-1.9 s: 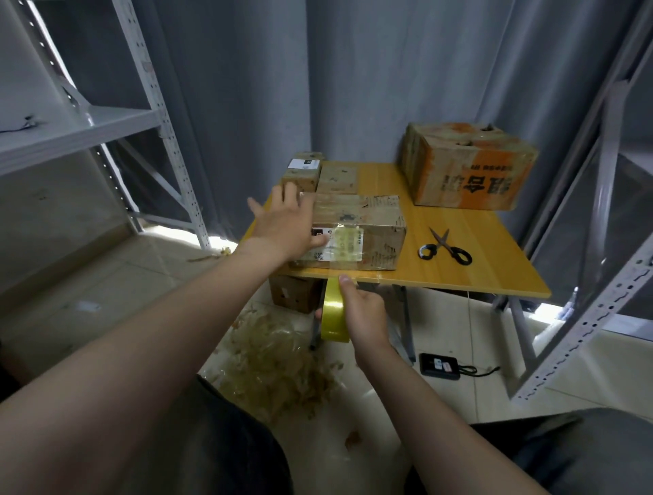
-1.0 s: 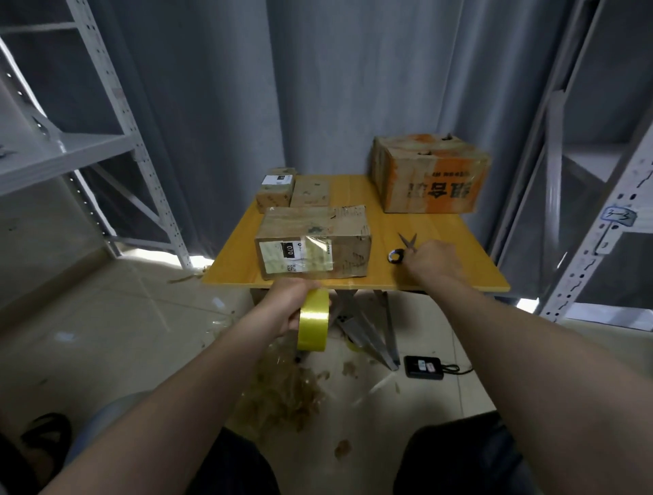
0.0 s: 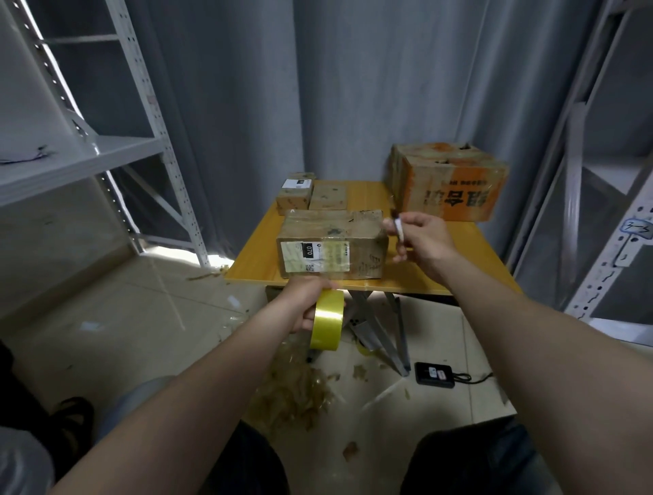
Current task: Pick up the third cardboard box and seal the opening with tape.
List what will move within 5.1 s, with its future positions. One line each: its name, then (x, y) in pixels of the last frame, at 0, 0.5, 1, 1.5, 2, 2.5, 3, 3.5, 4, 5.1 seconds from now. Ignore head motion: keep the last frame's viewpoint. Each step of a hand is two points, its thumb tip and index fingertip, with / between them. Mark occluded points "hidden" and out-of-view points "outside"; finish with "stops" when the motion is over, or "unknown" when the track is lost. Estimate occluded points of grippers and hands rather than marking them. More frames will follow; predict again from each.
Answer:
yellow tape roll: (328, 319) (325, 321) (323, 321) (322, 322) (319, 347) (365, 300) (362, 229) (348, 231) (345, 232) (420, 208)
black-handled scissors: (399, 227) (391, 279) (359, 278) (364, 281) (353, 270) (429, 260) (424, 280) stops
left hand: (335, 285)/(338, 287) (336, 285)/(336, 287) (333, 288)/(333, 291) (335, 291)/(333, 294) (334, 314)/(335, 317) (369, 270)/(384, 263) (361, 207)/(370, 188) (342, 202)/(327, 176) (339, 204)/(339, 194) (357, 236)/(347, 186)
right hand: (382, 226)/(388, 224) (387, 294)/(403, 295) (359, 294)/(376, 291) (365, 300)/(382, 294) (352, 289)/(364, 269) (422, 262)/(440, 269) (383, 179)/(377, 187) (346, 193)/(351, 195) (343, 193)/(345, 190) (413, 206)/(436, 180)

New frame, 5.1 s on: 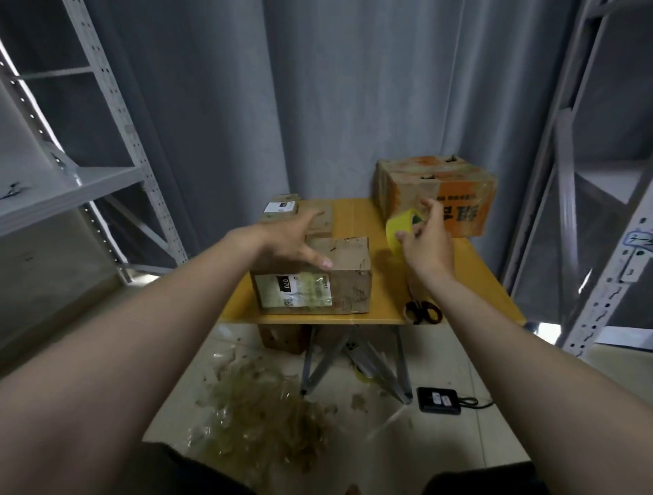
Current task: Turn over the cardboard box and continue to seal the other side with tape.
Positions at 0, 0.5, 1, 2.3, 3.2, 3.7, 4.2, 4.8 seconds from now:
yellow tape roll: (404, 232) (421, 263) (431, 259) stops
medium cardboard box with taped label: (312, 275) (312, 270) (318, 227) (302, 227) (343, 229) (345, 231) (338, 228) (336, 226)
left hand: (335, 269)/(325, 211) (304, 281)/(306, 228) (334, 239)/(289, 216) (298, 232)/(298, 240) (359, 241)/(323, 206) (343, 241)/(326, 211) (319, 233)/(310, 203) (356, 246)/(313, 188)
right hand: (397, 230)/(419, 201) (421, 261)/(422, 238) (358, 168)/(372, 188) (343, 185)/(354, 190) (351, 172)/(382, 170) (380, 178)/(391, 185) (375, 175)/(363, 188) (356, 175)/(369, 182)

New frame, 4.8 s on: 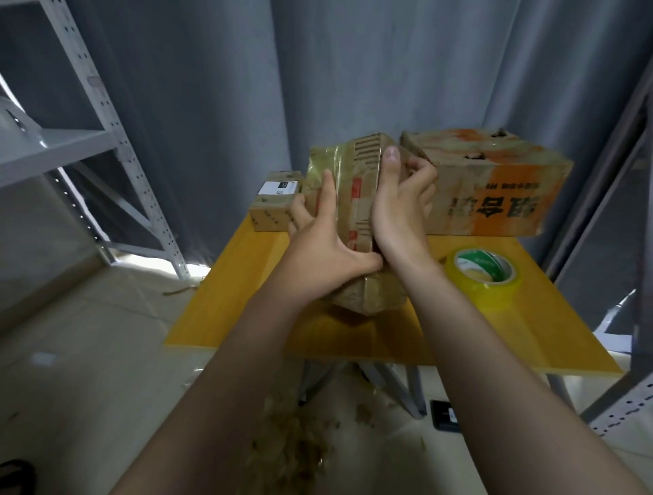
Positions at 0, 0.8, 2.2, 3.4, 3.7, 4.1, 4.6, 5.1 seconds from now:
yellow tape roll: (482, 276) (482, 276) (482, 276) (482, 276) (482, 276) (482, 276) (480, 278) (389, 203)
medium cardboard box with taped label: (357, 225) (359, 224) (356, 235) (316, 285) (323, 288) (305, 274) (300, 260) (342, 262)
left hand: (388, 258)/(325, 167) (346, 250)/(315, 188) (342, 270)/(312, 195) (323, 305)/(343, 231) (322, 308)/(359, 242) (288, 247)/(317, 243) (367, 267)/(354, 263) (292, 265)/(339, 251)
right hand: (392, 152)/(404, 161) (424, 154)/(402, 158) (428, 176)/(434, 172) (357, 227)/(387, 261) (361, 236)/(367, 230) (384, 236)/(382, 240) (464, 274)/(459, 233) (385, 202)/(390, 151)

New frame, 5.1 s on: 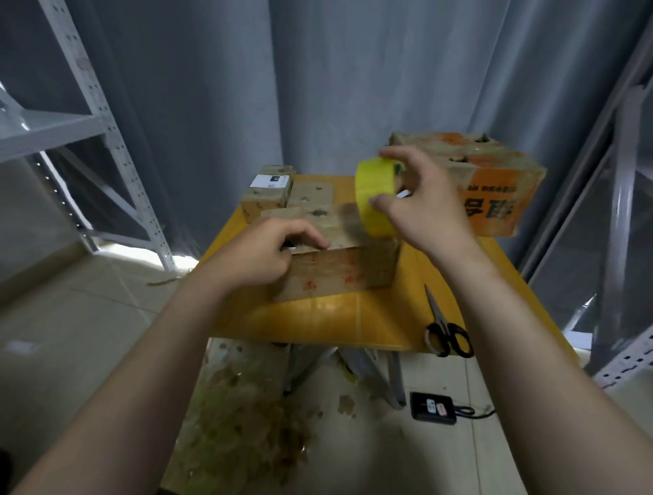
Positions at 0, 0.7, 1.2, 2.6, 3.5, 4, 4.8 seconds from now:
yellow tape roll: (377, 197) (279, 263) (279, 376) (273, 332) (262, 330) (244, 360) (247, 390)
left hand: (284, 254)/(329, 242) (326, 229)/(315, 219) (306, 265)/(321, 285) (287, 265)/(277, 291) (280, 269)/(287, 271) (270, 290)/(272, 304) (273, 317)/(277, 322)
right hand: (374, 198)/(380, 150) (310, 186)/(314, 185) (292, 211)/(306, 220) (279, 203)/(292, 212) (253, 216)/(270, 213) (246, 235)/(279, 210) (292, 208)/(288, 198)

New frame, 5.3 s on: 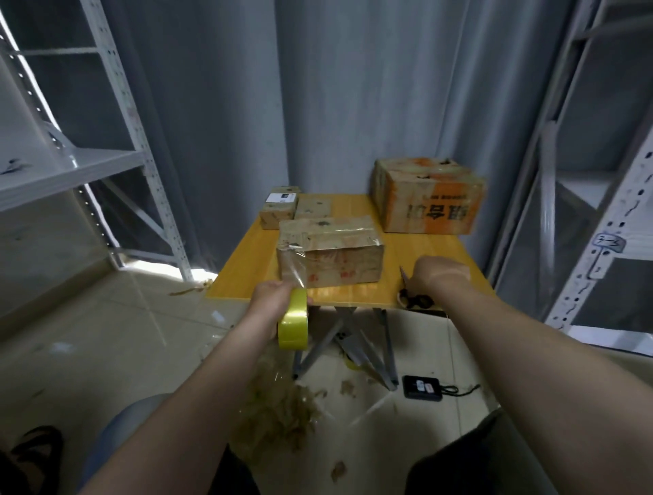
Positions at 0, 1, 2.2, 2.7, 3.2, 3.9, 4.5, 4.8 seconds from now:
yellow tape roll: (293, 318) (291, 320) (296, 331) (328, 336) (327, 342) (314, 338) (315, 291) (321, 277)
black-handled scissors: (411, 292) (345, 276) (320, 287) (420, 247) (411, 294) stops
left hand: (295, 281)/(300, 289) (293, 282)/(295, 285) (299, 297)/(302, 300) (338, 298)/(340, 304) (344, 304)/(346, 311) (331, 301)/(331, 306) (330, 271)/(322, 256) (337, 258)/(324, 242)
right hand: (410, 275)/(424, 284) (342, 289)/(358, 279) (321, 301)/(334, 296) (404, 247)/(425, 254) (343, 217)/(351, 220) (298, 283)/(271, 224) (305, 237)/(311, 243) (325, 242)/(327, 243)

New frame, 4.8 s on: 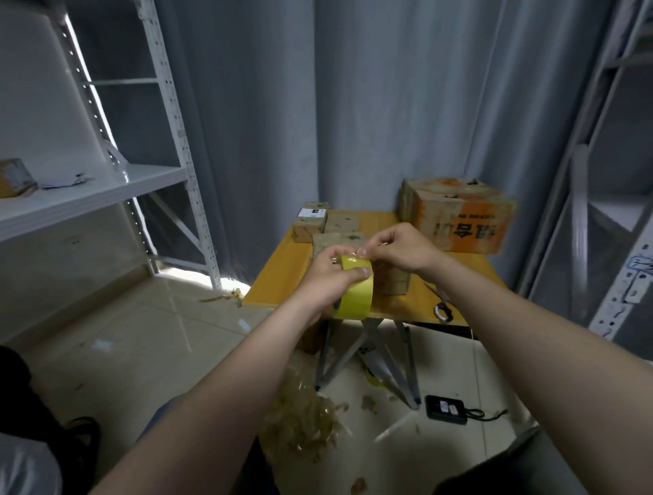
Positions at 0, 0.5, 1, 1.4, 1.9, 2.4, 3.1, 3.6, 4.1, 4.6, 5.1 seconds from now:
yellow tape roll: (354, 287) (346, 304) (343, 322) (343, 332) (335, 315) (338, 311) (336, 314) (337, 316) (348, 320) (357, 322) (358, 333)
left hand: (371, 270)/(358, 254) (349, 262)/(351, 262) (348, 286)/(349, 287) (347, 292)/(346, 299) (339, 274)/(340, 290) (341, 269)/(338, 288) (340, 276)/(332, 292) (344, 275)/(340, 291) (345, 288)/(342, 294) (326, 305)/(317, 295) (340, 300)/(306, 252)
right hand: (359, 254)/(360, 255) (344, 233)/(345, 232) (349, 206)/(352, 210) (348, 197)/(353, 201) (327, 208)/(332, 209) (325, 224)/(331, 229) (314, 229)/(321, 242) (315, 231)/(323, 244) (347, 242)/(358, 274) (344, 296)/(346, 306) (348, 303)/(347, 323)

